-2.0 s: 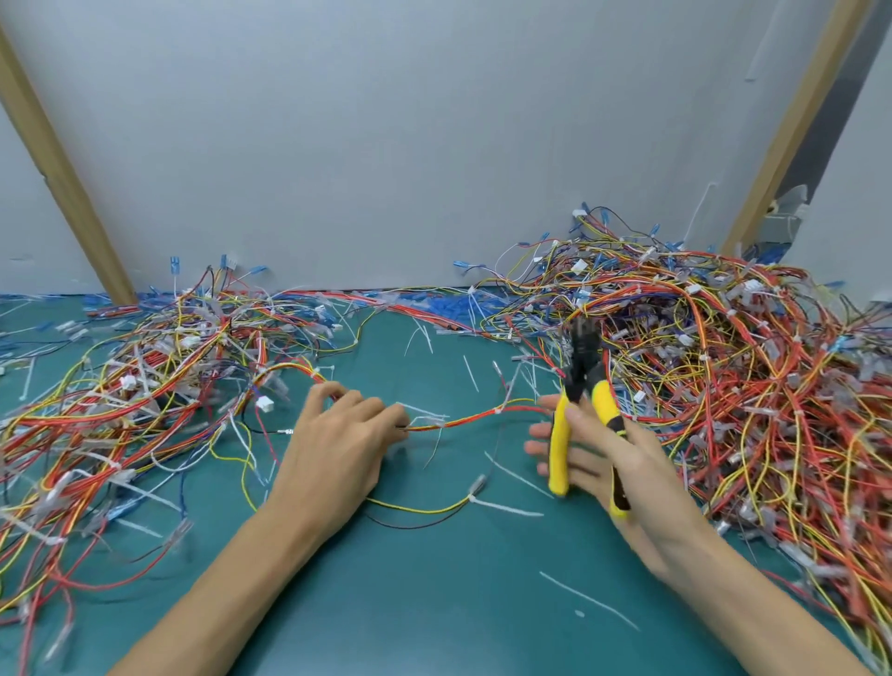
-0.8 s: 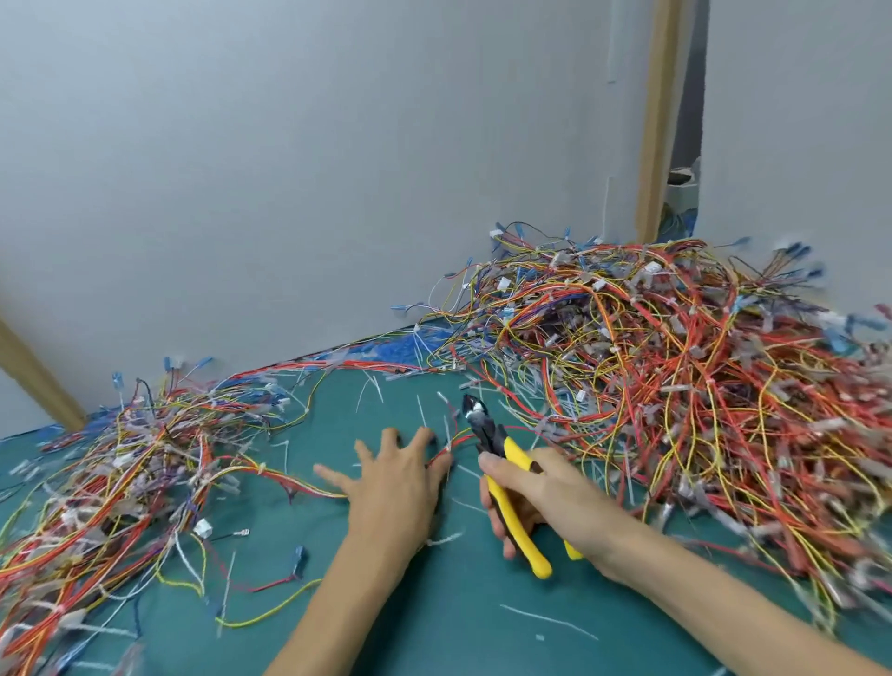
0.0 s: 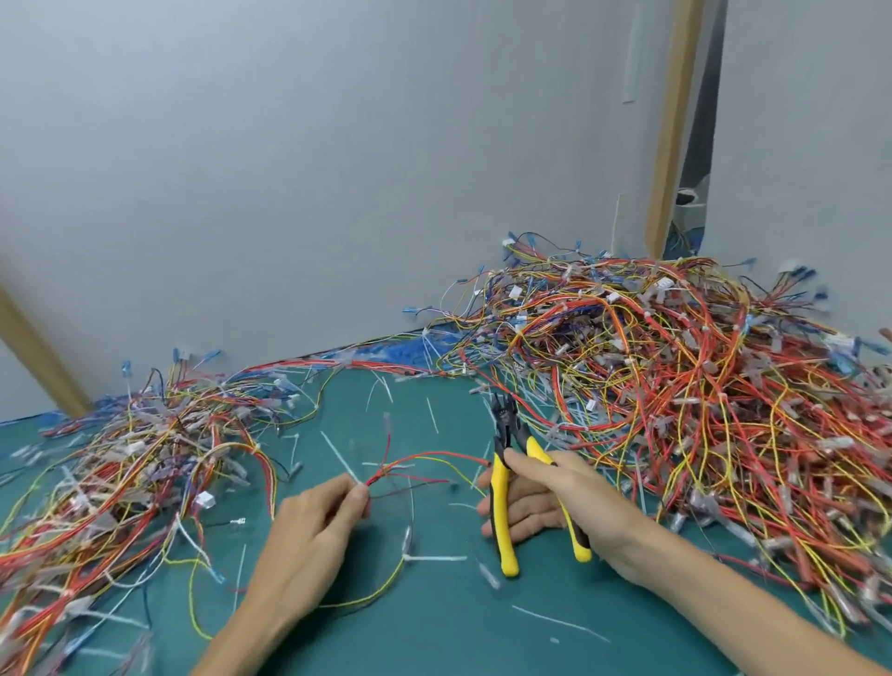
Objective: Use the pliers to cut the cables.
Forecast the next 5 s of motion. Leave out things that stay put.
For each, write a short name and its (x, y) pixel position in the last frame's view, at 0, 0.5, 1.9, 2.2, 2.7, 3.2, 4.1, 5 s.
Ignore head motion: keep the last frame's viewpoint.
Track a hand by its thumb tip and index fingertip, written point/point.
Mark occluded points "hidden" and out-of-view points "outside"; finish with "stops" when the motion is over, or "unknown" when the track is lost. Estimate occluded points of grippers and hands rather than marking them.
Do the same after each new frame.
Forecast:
yellow and black cutting pliers: (519, 457) (528, 454) (560, 429) (558, 435) (524, 478) (511, 487) (496, 500) (481, 487)
multicolored wire harness: (365, 485) (363, 487) (383, 504) (379, 498) (405, 525) (424, 529) (402, 535) (385, 528)
left hand: (365, 482)/(359, 522) (365, 484)/(362, 522) (385, 502)/(387, 521) (386, 499)/(370, 509) (421, 513)/(400, 525) (432, 521)/(410, 535) (433, 529)/(407, 527) (417, 515)/(395, 519)
right hand: (500, 449)/(479, 488) (509, 451)/(498, 431) (518, 464)/(511, 457) (510, 441)/(531, 480) (535, 496)/(538, 475) (528, 505)/(526, 469) (509, 526)/(512, 503) (475, 491)/(467, 479)

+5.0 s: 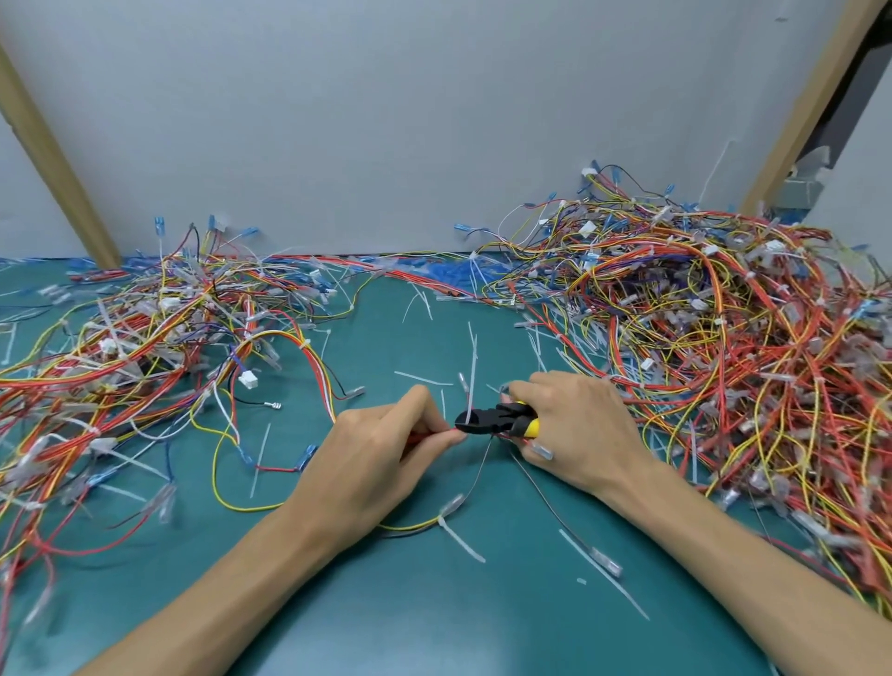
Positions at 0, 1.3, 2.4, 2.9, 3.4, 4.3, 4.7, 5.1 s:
yellow and black cutting pliers: (519, 421) (580, 372) (637, 346) (673, 345) (651, 343) (585, 380) (609, 367) (590, 384)
multicolored wire harness: (422, 436) (437, 424) (452, 337) (487, 330) (465, 328) (446, 356) (446, 355) (433, 357)
left hand: (459, 431)/(432, 431) (459, 423)/(439, 416) (470, 457)/(477, 431) (438, 426)/(439, 420) (387, 362)/(403, 378) (365, 387)/(378, 334) (345, 370)/(322, 333) (396, 378)/(406, 403)
right hand: (512, 423)/(505, 410) (542, 351)/(553, 380) (602, 314)/(593, 328) (639, 320)/(647, 331) (616, 326)/(621, 313) (547, 354)/(558, 370) (572, 335)/(577, 343) (540, 350)/(552, 351)

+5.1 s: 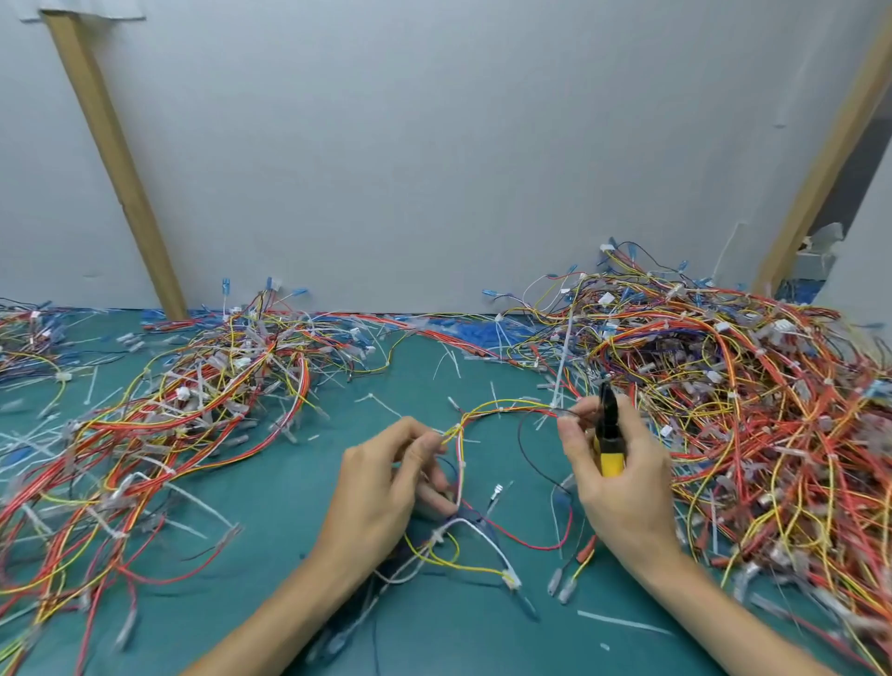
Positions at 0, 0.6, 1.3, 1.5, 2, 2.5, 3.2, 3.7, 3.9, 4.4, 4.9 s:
yellow and black cutting pliers: (610, 450) (561, 481) (597, 457) (578, 468) (526, 510) (546, 456) (533, 482) (534, 485) (535, 484) (531, 483) (555, 468)
multicolored wire harness: (467, 418) (466, 401) (440, 395) (439, 394) (435, 390) (456, 400) stops
left hand: (432, 436)/(441, 459) (496, 463)/(496, 433) (396, 407)/(400, 411) (394, 406)/(406, 411) (383, 403)/(392, 405) (468, 458)/(455, 458) (479, 470)/(464, 471) (478, 471)/(468, 470) (483, 476)/(469, 472) (475, 475)/(467, 471) (461, 458)/(457, 465)
right hand: (564, 417)/(574, 417) (508, 465)/(522, 463) (561, 427)/(541, 446) (549, 438)/(530, 456) (485, 519)/(481, 504) (564, 484)/(563, 444) (542, 506)/(543, 483) (549, 512)/(565, 498) (554, 508)/(566, 496) (558, 509)/(562, 497) (559, 494)/(577, 482)

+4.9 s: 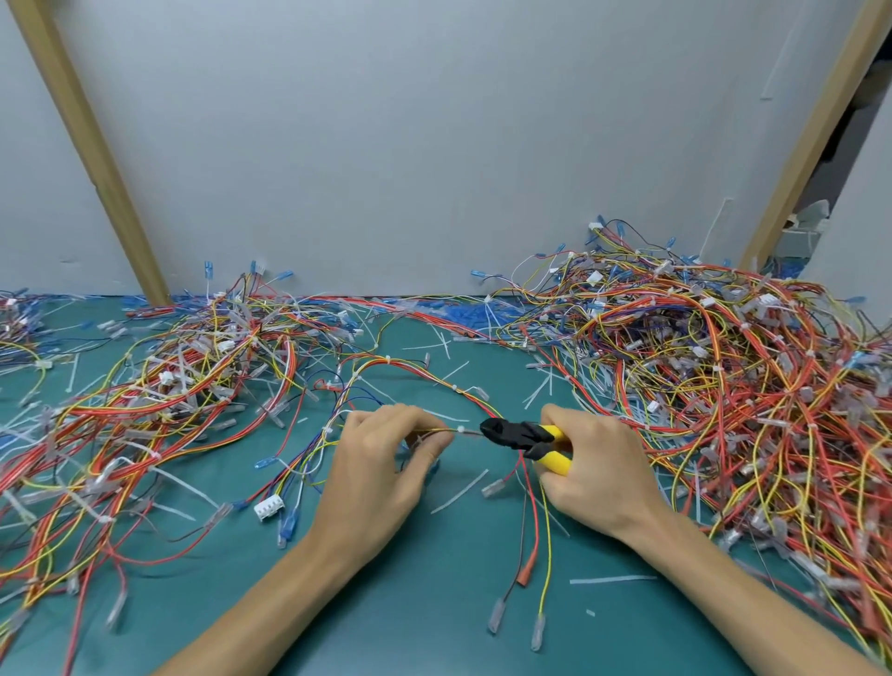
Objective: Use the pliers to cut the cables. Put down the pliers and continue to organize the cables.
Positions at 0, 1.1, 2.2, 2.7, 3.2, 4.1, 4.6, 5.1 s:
yellow and black cutting pliers: (544, 445) (446, 580) stops
multicolored wire harness: (440, 381) (441, 382) (449, 391) (457, 382) (427, 383) (435, 390) (431, 376) (432, 399)
left hand: (449, 435)/(444, 442) (477, 445)/(493, 420) (349, 426)/(368, 385) (349, 400)/(343, 417) (297, 374)/(301, 382) (307, 367)/(313, 370) (386, 389)/(383, 379) (341, 375)/(360, 364)
right hand: (546, 468)/(564, 457) (497, 420)/(463, 433) (587, 309)/(573, 325) (622, 299)/(604, 308) (631, 343)/(618, 348) (645, 365)/(633, 366) (466, 339)/(430, 314) (448, 389)/(440, 380)

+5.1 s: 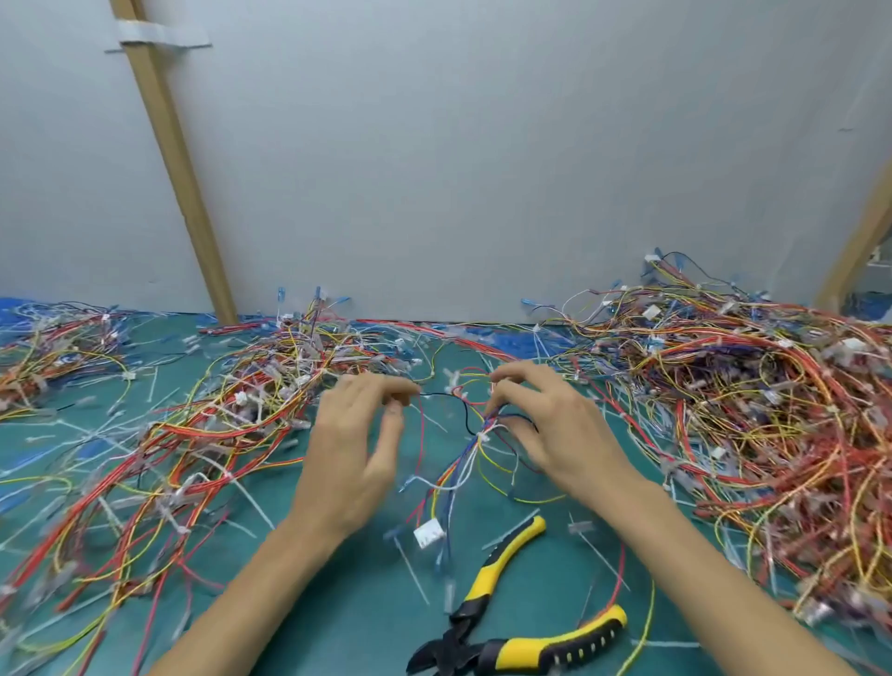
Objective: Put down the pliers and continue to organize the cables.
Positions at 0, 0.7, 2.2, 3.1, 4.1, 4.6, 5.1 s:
multicolored wire harness: (485, 432) (580, 434) (536, 493) (519, 513) (510, 517) (524, 520) (525, 525)
left hand: (401, 405)/(419, 394) (393, 430)/(402, 391) (455, 422)/(473, 408) (458, 450)/(445, 429) (434, 438)/(425, 408) (439, 445)/(435, 411) (440, 443)/(438, 407)
right hand: (501, 423)/(494, 413) (573, 392)/(568, 384) (510, 426)/(519, 440) (472, 479)/(491, 483) (489, 489)/(475, 485) (499, 478)/(496, 484) (501, 483)/(490, 483)

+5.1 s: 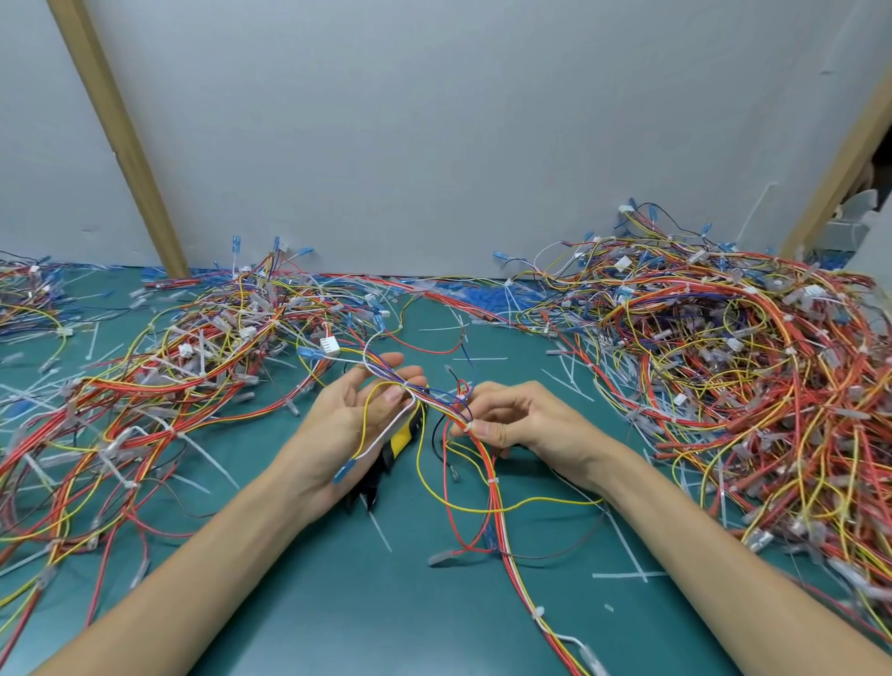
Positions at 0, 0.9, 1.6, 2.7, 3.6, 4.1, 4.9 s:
multicolored wire harness: (489, 471) (478, 475) (471, 429) (459, 447) (470, 431) (491, 433) (483, 430)
left hand: (404, 392)/(402, 357) (404, 373)/(397, 354) (465, 423)/(472, 408) (463, 431)/(475, 449) (456, 415)/(491, 413) (475, 447)/(495, 446) (485, 435)/(477, 473)
right hand: (466, 431)/(455, 431) (457, 434)/(446, 437) (468, 356)/(482, 355) (467, 399)/(451, 417) (498, 364)/(483, 360) (553, 336)/(524, 326) (541, 338)/(517, 327)

